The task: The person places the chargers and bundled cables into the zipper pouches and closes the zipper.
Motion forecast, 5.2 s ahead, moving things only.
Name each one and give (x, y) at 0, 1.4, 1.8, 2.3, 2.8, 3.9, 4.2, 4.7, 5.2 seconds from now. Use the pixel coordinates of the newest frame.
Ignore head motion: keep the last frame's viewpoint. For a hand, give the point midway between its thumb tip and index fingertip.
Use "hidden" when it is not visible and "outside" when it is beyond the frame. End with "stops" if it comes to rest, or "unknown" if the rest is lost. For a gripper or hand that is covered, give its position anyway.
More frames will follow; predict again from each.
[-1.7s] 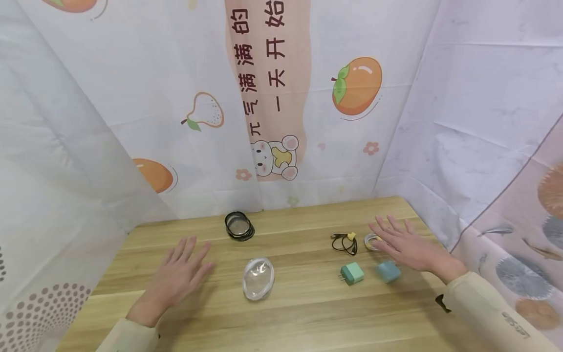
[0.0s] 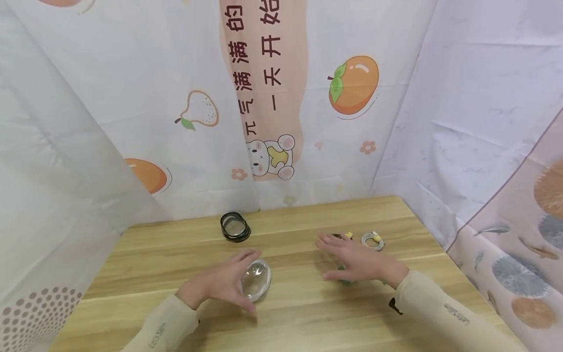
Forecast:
clear zipper pouch with white trim: (256, 280) (273, 282) (279, 280) (285, 279) (286, 279) (274, 279) stops
left hand: (255, 283) (273, 278) (281, 278) (285, 281) (289, 281) (262, 281) (263, 277) (265, 280) (269, 279)
right hand: (319, 261) (284, 289) (289, 288) (290, 288) (288, 288) (291, 290) stops

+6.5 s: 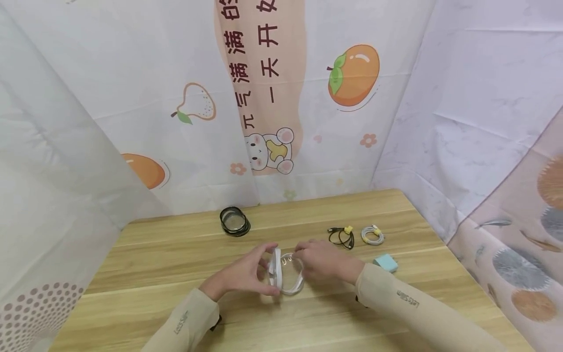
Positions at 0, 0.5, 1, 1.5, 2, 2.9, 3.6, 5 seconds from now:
coiled white cable with yellow tie: (372, 235) (372, 235) (372, 235) (371, 236) (368, 237) (367, 238) (368, 240) (327, 248)
right hand: (296, 269) (328, 247) (364, 237) (372, 241) (369, 243) (368, 243) (370, 247) (326, 253)

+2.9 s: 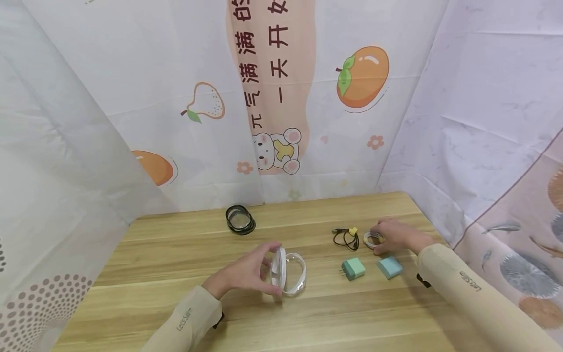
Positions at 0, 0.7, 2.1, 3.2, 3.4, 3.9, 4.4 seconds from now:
coiled white cable with yellow tie: (373, 240) (374, 241) (333, 248) (300, 264) (299, 268) (298, 273) (298, 274)
right hand: (373, 245) (375, 249) (331, 253) (295, 269) (291, 270) (290, 279) (291, 279)

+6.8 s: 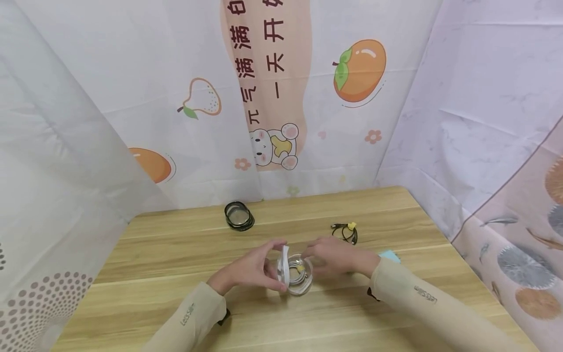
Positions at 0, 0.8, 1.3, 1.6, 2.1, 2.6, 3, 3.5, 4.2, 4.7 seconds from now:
mint green charger: hidden (349, 262) (348, 261) (347, 261) (343, 258) (339, 257) (334, 257) (325, 260) (301, 268) (298, 270)
right hand: (303, 269) (343, 259) (351, 267) (347, 264) (342, 261) (338, 260) (333, 260) (322, 264) (298, 273) (293, 276)

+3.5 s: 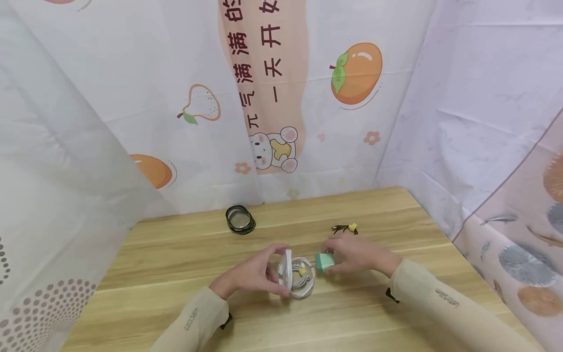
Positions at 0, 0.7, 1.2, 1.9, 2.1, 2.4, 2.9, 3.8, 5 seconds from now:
coiled white cable with yellow tie: (301, 276) (301, 276) (301, 276) (301, 276) (301, 276) (301, 276) (301, 276) (296, 287) (299, 285)
mint green charger: (325, 261) (302, 270) (299, 272) stops
left hand: (287, 270) (287, 268) (286, 269) (286, 270) (285, 268) (285, 264) (284, 268) (290, 283) (287, 282)
right hand: (323, 266) (299, 275) (294, 278) (295, 279) (296, 279) (304, 257) (296, 265) (300, 279) (301, 270)

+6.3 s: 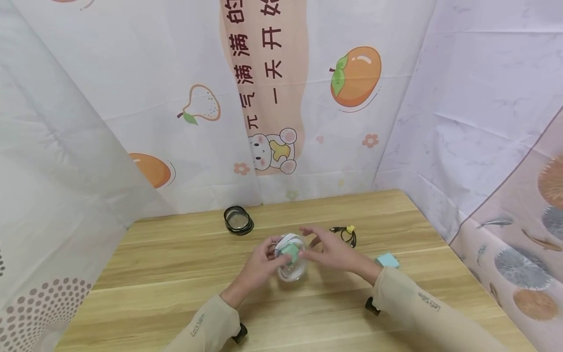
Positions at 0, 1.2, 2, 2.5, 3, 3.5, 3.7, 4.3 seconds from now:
clear zipper pouch with white trim: (290, 257) (289, 259) (286, 248) (280, 245) (282, 252) stops
left hand: (287, 251) (289, 254) (287, 255) (279, 254) (280, 257) stops
right hand: (297, 243) (296, 258) (292, 252) (292, 247) (285, 259) (288, 260) (288, 260) (291, 253)

